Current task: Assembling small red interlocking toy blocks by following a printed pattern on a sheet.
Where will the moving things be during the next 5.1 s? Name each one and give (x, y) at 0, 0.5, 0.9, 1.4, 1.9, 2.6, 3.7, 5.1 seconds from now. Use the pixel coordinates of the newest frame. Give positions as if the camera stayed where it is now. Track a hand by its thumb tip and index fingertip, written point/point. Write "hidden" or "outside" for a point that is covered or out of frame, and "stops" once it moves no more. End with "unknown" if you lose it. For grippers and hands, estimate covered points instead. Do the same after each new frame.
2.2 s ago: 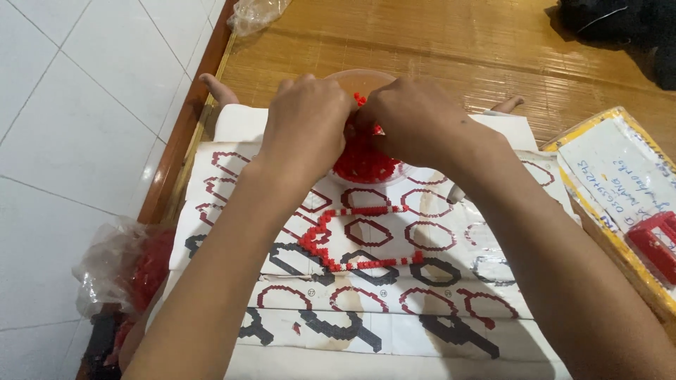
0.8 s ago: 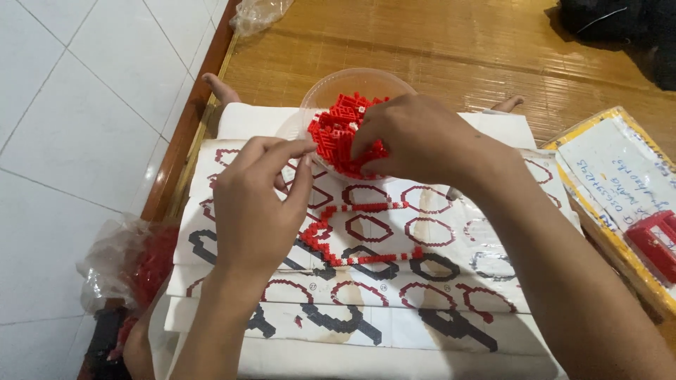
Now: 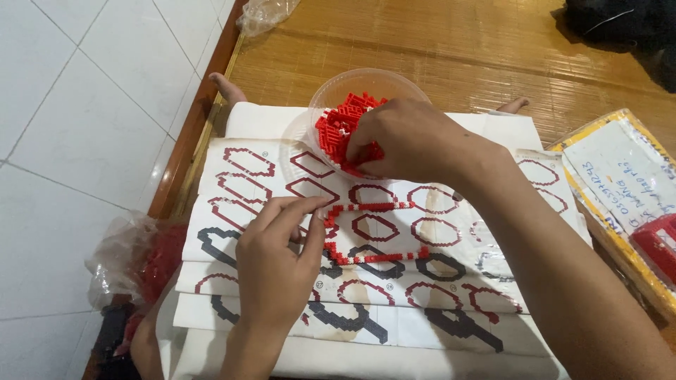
small red block: hidden hidden (420, 165) (425, 223) (425, 226) (417, 225) stops
left hand: (319, 218)/(329, 199) (328, 225)/(337, 210) (372, 235)/(374, 228) (389, 222)/(397, 217) (392, 219)/(397, 215) (400, 219)/(407, 218) stops
right hand: (370, 162)/(363, 174) (366, 165)/(357, 170) (418, 174)/(423, 168) (424, 232)/(426, 221) (427, 232)/(419, 221) stops

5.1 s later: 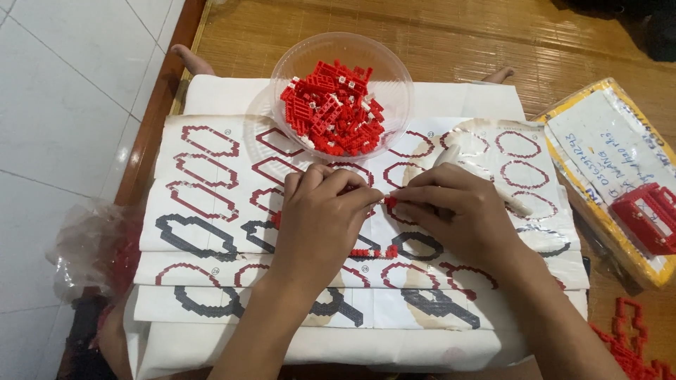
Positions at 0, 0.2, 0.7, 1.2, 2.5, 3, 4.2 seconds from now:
small white toy mallet: (480, 183) (480, 183) (480, 183) (480, 183) (478, 184) (464, 206) (441, 204)
right hand: (400, 207)/(396, 197) (399, 211)/(395, 199) (401, 206)/(395, 195) (400, 204)/(392, 198) (466, 184)/(463, 167) (435, 198)/(428, 191) (425, 202)/(406, 189)

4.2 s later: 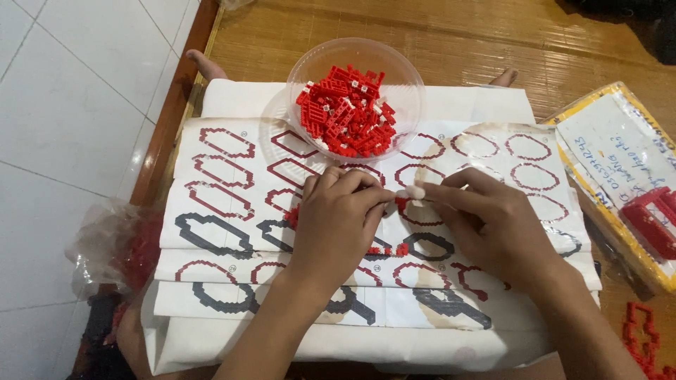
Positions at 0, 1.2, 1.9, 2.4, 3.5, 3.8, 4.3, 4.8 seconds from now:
small white toy mallet: (452, 205) (466, 178) stops
left hand: (384, 202)/(393, 195) (382, 201)/(390, 196) (382, 201)/(390, 196) (381, 201)/(390, 196) (387, 200)/(391, 201) (367, 116)/(372, 111) (362, 119)/(377, 121) (363, 121)/(378, 118)
right hand: (437, 202)/(418, 190) (447, 175)/(448, 166) (447, 175)/(447, 167) (448, 175)/(447, 167) (457, 172)/(461, 158) (444, 104)/(440, 102) (418, 91)/(413, 89) (412, 102)/(406, 86)

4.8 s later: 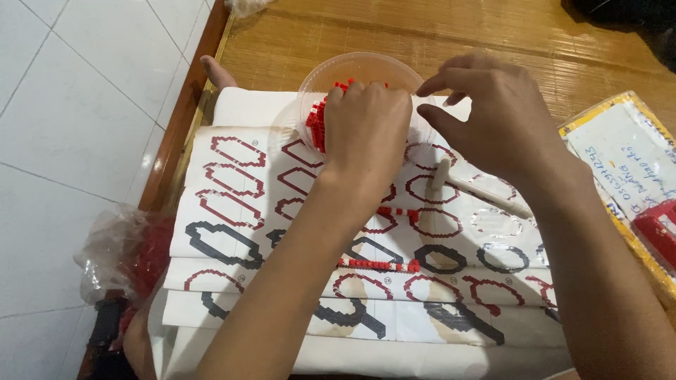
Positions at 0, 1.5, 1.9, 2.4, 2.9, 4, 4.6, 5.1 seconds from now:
small red block: hidden hidden hidden hidden (393, 126) hidden (429, 215) (431, 217)
left hand: (375, 130)/(391, 128) (340, 127)/(338, 116) (342, 123)/(335, 116) (343, 131)/(347, 122) (356, 118)/(356, 122) (398, 211)/(398, 216) (385, 213)/(402, 213) (396, 206)/(407, 213)
right hand: (427, 113)/(420, 98) (421, 109)/(401, 103) (390, 132)/(361, 142) (390, 131)/(366, 148) (398, 132)/(390, 129) (442, 234)/(429, 225) (438, 218)/(430, 210) (433, 224)/(431, 206)

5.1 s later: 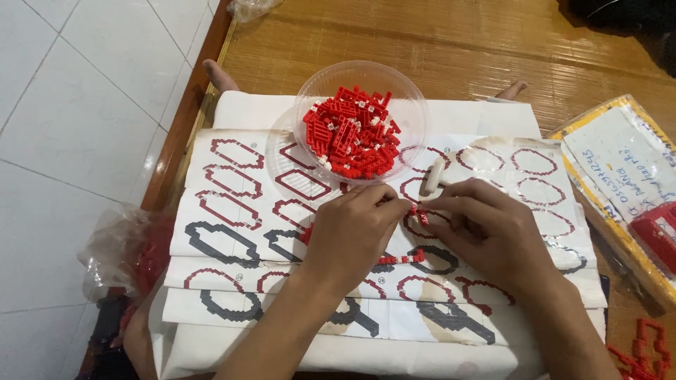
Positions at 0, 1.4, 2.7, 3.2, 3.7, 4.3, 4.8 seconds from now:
small red block: (424, 218) (423, 227) (427, 241) (428, 241) (425, 243) (421, 241) (418, 240)
left hand: (390, 208)/(399, 215) (389, 208)/(397, 216) (400, 254)/(401, 251) stops
right hand: (425, 226)/(424, 208) (426, 238)/(420, 219) (432, 253)/(423, 231) (434, 256)/(425, 233) (427, 254)/(425, 239) (422, 252)/(422, 239) (421, 249)/(420, 235)

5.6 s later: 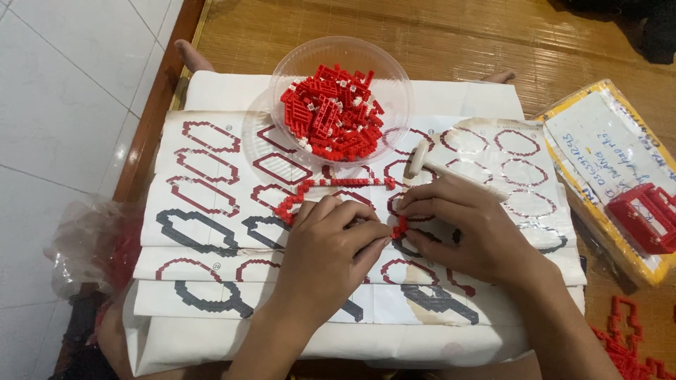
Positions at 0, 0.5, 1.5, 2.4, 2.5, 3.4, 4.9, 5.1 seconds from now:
left hand: (385, 238)/(389, 235) (386, 238)/(389, 233) (371, 240)/(382, 237) (372, 239)/(378, 237) (370, 239)/(377, 235) (383, 237)/(386, 236) stops

